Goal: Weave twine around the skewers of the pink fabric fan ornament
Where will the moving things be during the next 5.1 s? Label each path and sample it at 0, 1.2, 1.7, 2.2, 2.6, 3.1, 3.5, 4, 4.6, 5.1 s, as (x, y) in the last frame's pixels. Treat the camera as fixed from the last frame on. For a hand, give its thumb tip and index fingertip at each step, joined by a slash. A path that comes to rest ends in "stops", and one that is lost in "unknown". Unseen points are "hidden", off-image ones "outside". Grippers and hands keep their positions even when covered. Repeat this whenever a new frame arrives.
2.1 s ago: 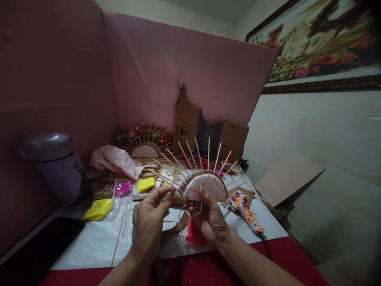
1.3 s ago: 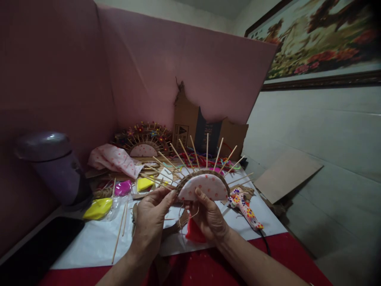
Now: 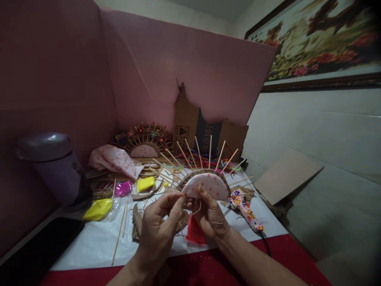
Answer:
spool of jute twine: (178, 198) (176, 196) (176, 196) (178, 195) (180, 196) (185, 197) (185, 202) (182, 197) (174, 199) (175, 198)
left hand: (184, 200)/(185, 197) (178, 197)/(179, 217) (163, 192)/(166, 207) (161, 185)/(162, 204) (175, 191)/(173, 201) (177, 192)/(175, 214) (184, 200)/(185, 202) (174, 190)/(175, 210) (168, 188)/(167, 189) (167, 189)/(166, 190)
right hand: (199, 187)/(196, 187) (199, 187)/(196, 187) (200, 187)/(197, 187) (205, 181)/(200, 184) (207, 181)/(199, 183) (217, 185)/(203, 193) (209, 189)/(206, 205) (206, 186)/(202, 198) (201, 187)/(199, 201) (200, 185)/(200, 204)

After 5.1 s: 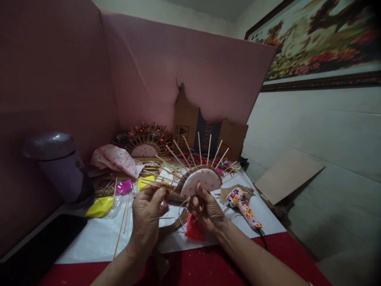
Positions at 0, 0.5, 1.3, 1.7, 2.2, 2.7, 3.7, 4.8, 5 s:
left hand: (166, 187)/(165, 188) (166, 186)/(162, 189) (166, 185)/(162, 189) (166, 183)/(162, 189) (165, 184)/(164, 188) (166, 184)/(163, 188) (166, 183)/(164, 187) (165, 188)/(164, 198) (169, 187)/(166, 193)
right hand: (199, 183)/(199, 202) (198, 184)/(198, 202) (198, 184)/(198, 204) (196, 184)/(194, 197) (197, 183)/(195, 200) (198, 183)/(195, 201) (195, 187)/(191, 197) (197, 188)/(194, 191) (196, 188)/(194, 191)

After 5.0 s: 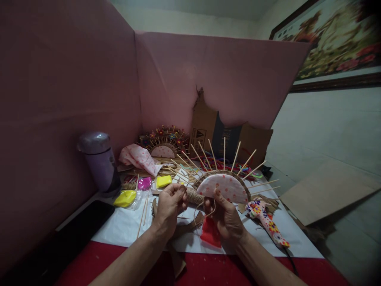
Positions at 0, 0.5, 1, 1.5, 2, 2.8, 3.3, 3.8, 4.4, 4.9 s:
pink fabric fan ornament with bare skewers: (222, 187) (222, 186) (222, 187) (222, 186) (223, 186) (234, 188) (237, 199) (236, 199) stops
spool of jute twine: (193, 196) (195, 196) (194, 196) (196, 197) (194, 196) (211, 206) (197, 205) stops
left hand: (187, 186)/(183, 192) (187, 187)/(186, 186) (186, 187)/(180, 195) (189, 189)/(185, 189) (185, 184)/(179, 195) (212, 196)/(198, 203) unknown
right hand: (214, 191)/(211, 194) (214, 190)/(212, 193) (214, 190)/(212, 193) (214, 189)/(212, 192) (215, 189)/(213, 193) (226, 191)/(220, 199) (225, 203)/(223, 212) (224, 203)/(221, 211) (224, 200)/(220, 205) (224, 201)/(220, 206)

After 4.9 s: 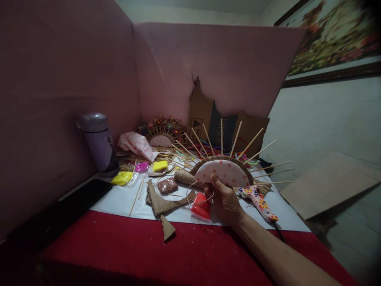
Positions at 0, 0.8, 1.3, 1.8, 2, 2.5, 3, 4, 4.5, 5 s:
pink fabric fan ornament with bare skewers: (221, 172) (229, 171) (230, 171) (229, 170) stops
spool of jute twine: (188, 179) (201, 181) (198, 180) (198, 179) (197, 179) (196, 179) (197, 179) (193, 178) (187, 176) (193, 178)
left hand: (180, 202)/(181, 205) (194, 172)/(192, 181) (188, 176)/(188, 181) (187, 176)/(189, 180) (192, 177)/(195, 181) (195, 180)/(194, 184) (190, 176)/(185, 180) (193, 176)/(189, 193) (219, 219)/(225, 233) (167, 233)/(173, 218)
right hand: (212, 175)/(209, 181) (218, 171)/(215, 176) stops

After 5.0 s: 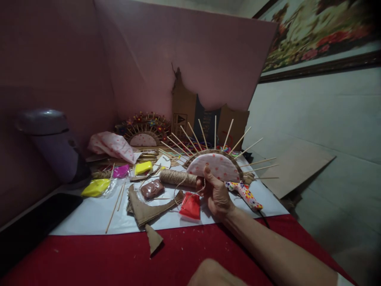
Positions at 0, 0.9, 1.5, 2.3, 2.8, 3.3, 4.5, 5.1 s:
pink fabric fan ornament with bare skewers: (214, 166) (213, 168) (211, 167) (206, 168) (206, 168) (205, 168) stops
left hand: (153, 247)/(158, 228) (185, 180)/(186, 189) (175, 171)/(172, 168) (171, 168)/(170, 172) (172, 168)/(173, 172) (172, 170)/(169, 170) stops
right hand: (206, 167)/(203, 177) (204, 168)/(202, 175) (203, 170)/(200, 178) (199, 172)/(191, 180) (199, 171)/(193, 179) (198, 171)/(194, 180) (196, 173)/(192, 183) (196, 173)/(191, 184)

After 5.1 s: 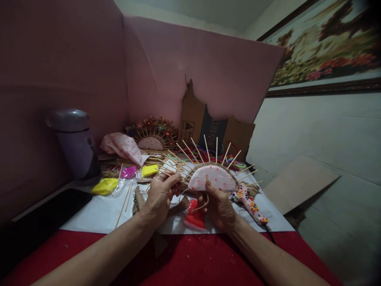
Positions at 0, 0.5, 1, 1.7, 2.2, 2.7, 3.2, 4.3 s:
left hand: (183, 175)/(179, 177) (181, 173)/(175, 176) (184, 177)/(181, 179) (186, 180)/(179, 180) stops

